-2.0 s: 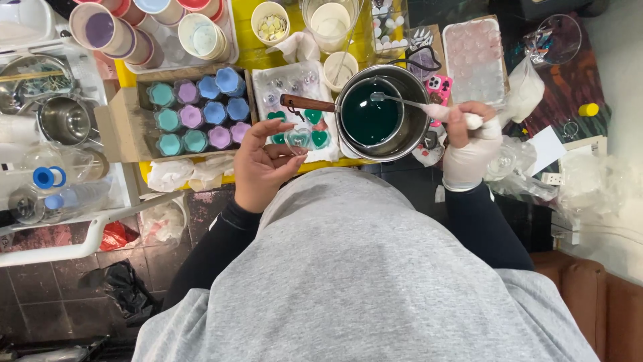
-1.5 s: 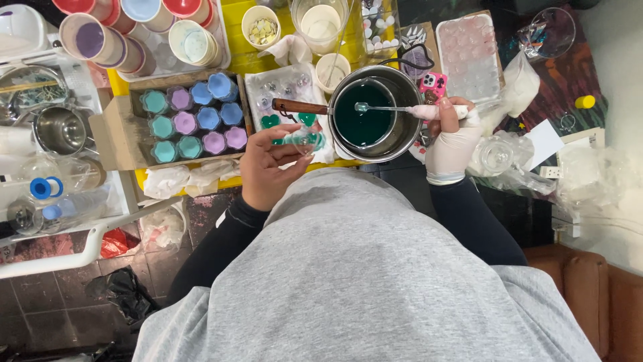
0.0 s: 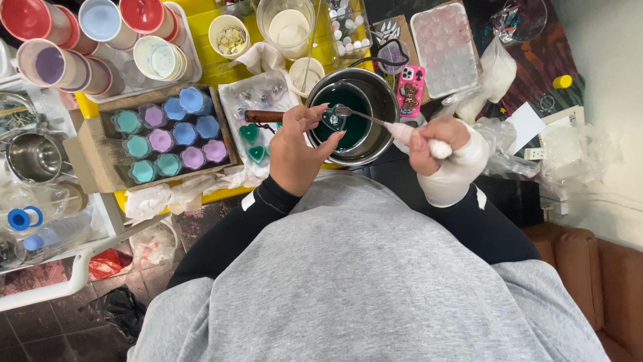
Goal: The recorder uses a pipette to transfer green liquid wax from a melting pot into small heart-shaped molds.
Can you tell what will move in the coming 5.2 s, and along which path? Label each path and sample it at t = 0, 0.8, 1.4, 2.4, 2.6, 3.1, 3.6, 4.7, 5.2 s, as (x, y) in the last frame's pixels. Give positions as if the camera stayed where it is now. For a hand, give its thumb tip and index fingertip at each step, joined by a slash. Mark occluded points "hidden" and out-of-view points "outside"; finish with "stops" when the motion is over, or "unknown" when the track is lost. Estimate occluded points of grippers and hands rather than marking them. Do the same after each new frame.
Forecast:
clear heart-shaped mold: (335, 119) (319, 122) (328, 121) (332, 119) (327, 121) (315, 127) (332, 124) (328, 127) (324, 129)
long metal spoon with pink handle: (393, 128) (387, 114) (406, 105) (406, 121) (405, 114) (385, 109) (405, 109) (425, 112) (388, 112)
left hand: (340, 132)/(310, 111) (324, 139)/(287, 122) (334, 138)/(305, 116) (339, 133)/(308, 114) (333, 137)/(302, 122) (322, 143)/(288, 133) (340, 139)/(309, 121) (336, 141)/(305, 129) (331, 145)/(299, 132)
right hand: (415, 134)/(422, 136) (412, 110)/(415, 107) (443, 92)/(445, 92) (440, 124)/(444, 124) (434, 112)/(436, 110) (412, 96)/(413, 99) (443, 95)/(446, 97) (463, 109)/(465, 106) (417, 102)/(417, 103)

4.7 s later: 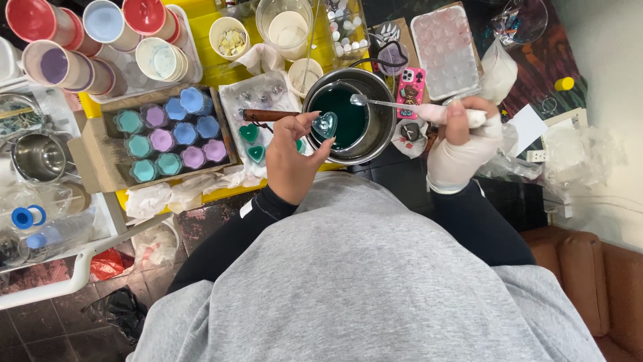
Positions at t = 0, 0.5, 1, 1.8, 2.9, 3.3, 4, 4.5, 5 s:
clear heart-shaped mold: (325, 125) (320, 127) (325, 124) (331, 122) (318, 126) (331, 125) (322, 124) (311, 128) (328, 128)
long metal spoon with pink handle: (420, 110) (385, 111) (403, 105) (379, 141) (396, 106) (395, 119) (402, 111) (386, 105) (398, 115)
left hand: (332, 139)/(302, 127) (328, 143)/(295, 130) (333, 138)/(301, 119) (339, 136)/(308, 116) (326, 140)/(295, 126) (338, 138)/(307, 121) (331, 138)/(299, 125) (320, 141)/(286, 132) (335, 139)/(305, 126)
right hand: (457, 107)/(459, 103) (413, 101)/(413, 102) (440, 93)/(441, 94) (393, 147)/(405, 152) (430, 93)/(433, 95) (427, 113)/(428, 114) (432, 114)/(438, 112) (417, 92)/(416, 93) (436, 103)/(436, 103)

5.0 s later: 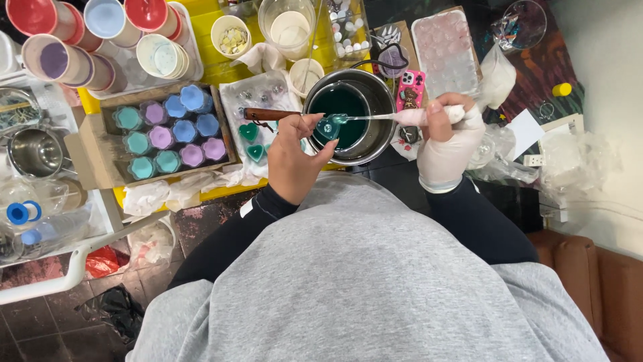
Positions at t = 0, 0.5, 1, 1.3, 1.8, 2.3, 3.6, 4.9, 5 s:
clear heart-shaped mold: (329, 128) (332, 128) (324, 130) (320, 133) (316, 136) (316, 134) (320, 131) (330, 128) (328, 128)
long metal spoon with pink handle: (398, 117) (382, 144) (396, 119) (395, 120) (391, 114) (385, 109) (391, 118) (384, 144) (380, 146)
left hand: (335, 139)/(305, 125) (338, 140)/(308, 128) (329, 145)/(314, 129) (324, 147)/(316, 129) (321, 151)/(310, 126) (323, 148)/(295, 118) (325, 145)/(290, 114) (336, 141)/(302, 109) (335, 142)/(301, 109)
right hand: (436, 105)/(436, 105) (398, 154)/(407, 157) (422, 117)/(425, 115) (421, 117)/(423, 115) (418, 110)/(419, 108) (418, 98)/(417, 99) (413, 118)/(416, 118) (405, 154)/(412, 157) (396, 157)/(405, 161)

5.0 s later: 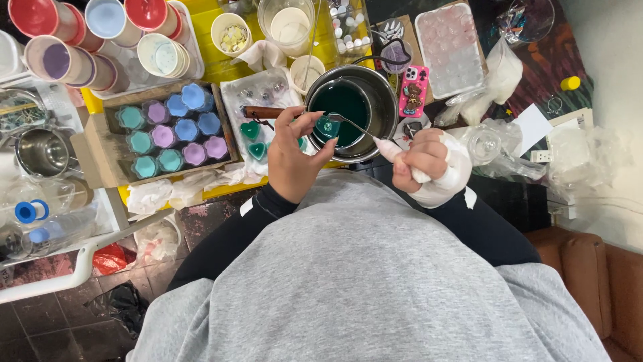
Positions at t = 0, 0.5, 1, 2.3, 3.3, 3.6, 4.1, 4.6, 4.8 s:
long metal spoon with pink handle: (379, 143) (390, 110) (392, 106) (392, 111) (397, 125) (381, 144) (389, 115) (395, 107) (403, 107)
left hand: (334, 139)/(300, 106) (325, 141)/(287, 112) (326, 142)/(289, 111) (326, 140)/(288, 111) (339, 140)/(308, 110) (337, 139)/(305, 109) (328, 142)/(292, 113) (328, 140)/(292, 113) (334, 139)/(301, 109)
right hand: (396, 154)/(405, 158) (417, 107)/(420, 105) (426, 96)/(427, 96) (415, 110)/(418, 109) (431, 117)/(430, 117) (399, 151)/(407, 157) (414, 111)/(415, 108) (428, 97)/(430, 97) (440, 97)/(443, 97)

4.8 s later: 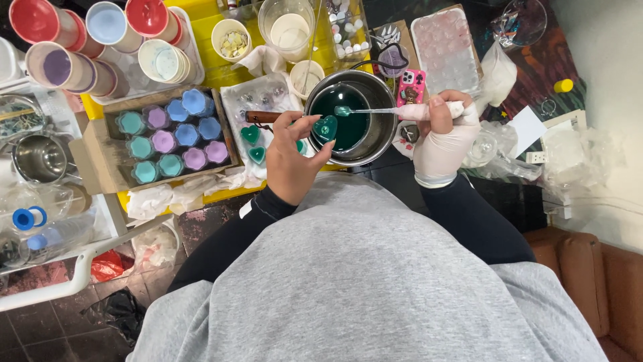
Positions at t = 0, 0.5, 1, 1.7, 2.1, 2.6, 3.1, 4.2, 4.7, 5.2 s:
long metal spoon with pink handle: (400, 111) (387, 135) (400, 117) (391, 108) (394, 126) (395, 128) (379, 113) (379, 144) (385, 113) (397, 110)
left hand: (333, 143)/(300, 113) (337, 140)/(304, 111) (331, 143)/(296, 113) (326, 143)/(291, 113) (338, 141)/(311, 110) (334, 143)/(305, 115) (323, 145)/(288, 118) (335, 143)/(306, 113) (328, 145)/(297, 118) (331, 146)/(297, 118)
right hand: (437, 101)/(439, 100) (412, 138)/(419, 143) (430, 119)/(432, 117) (426, 97)/(428, 100) (426, 121)/(429, 118) (422, 131)/(425, 134) (407, 101)/(408, 101) (396, 152)/(406, 159) (408, 110)/(411, 108) (432, 101)/(433, 102)

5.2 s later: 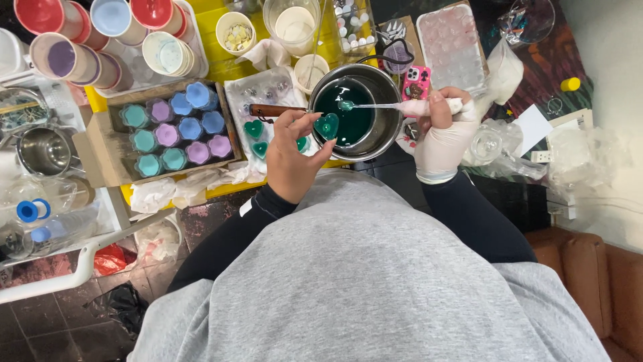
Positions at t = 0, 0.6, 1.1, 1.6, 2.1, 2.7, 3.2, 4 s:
long metal spoon with pink handle: (401, 106) (396, 133) (405, 118) (389, 110) (405, 122) (388, 152) (397, 116) (399, 116)
left hand: (334, 141)/(300, 112) (346, 139)/(324, 110) (339, 140)/(313, 112) (330, 145)/(295, 117) (341, 144)/(313, 115) (343, 147)/(314, 121) (334, 148)/(302, 122) (336, 143)/(303, 113)
right hand: (437, 96)/(438, 97) (423, 140)/(428, 142) (440, 122)/(442, 121) (421, 101)/(421, 101) (443, 112)/(444, 114) (405, 163)/(414, 166) (422, 117)/(426, 114) (437, 107)/(436, 113)

